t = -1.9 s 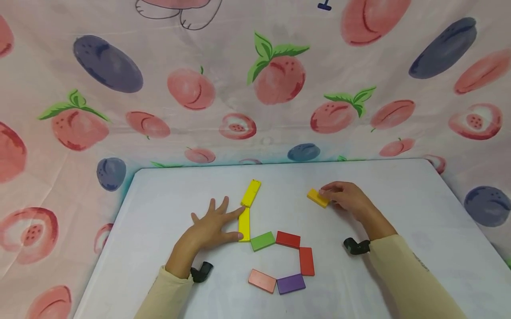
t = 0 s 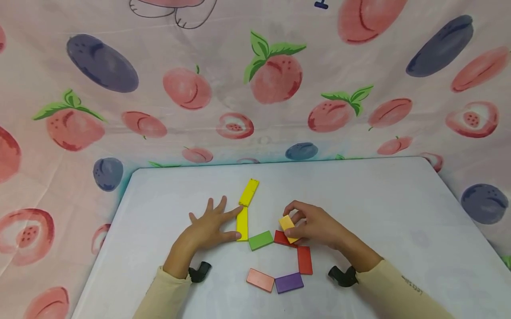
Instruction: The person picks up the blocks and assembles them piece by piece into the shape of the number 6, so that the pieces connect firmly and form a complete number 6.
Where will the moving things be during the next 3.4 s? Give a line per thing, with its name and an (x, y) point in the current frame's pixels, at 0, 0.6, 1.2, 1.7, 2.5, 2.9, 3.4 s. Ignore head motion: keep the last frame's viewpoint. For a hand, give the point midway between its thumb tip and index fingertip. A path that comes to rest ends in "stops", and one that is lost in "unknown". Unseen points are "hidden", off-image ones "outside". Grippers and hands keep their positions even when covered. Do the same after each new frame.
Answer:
orange rectangular block: (289, 229) (264, 245) (249, 252) (244, 253) (243, 254) (245, 255) hidden
right hand: (285, 224) (262, 239) (250, 248) (244, 248) (243, 253) (245, 253) unknown

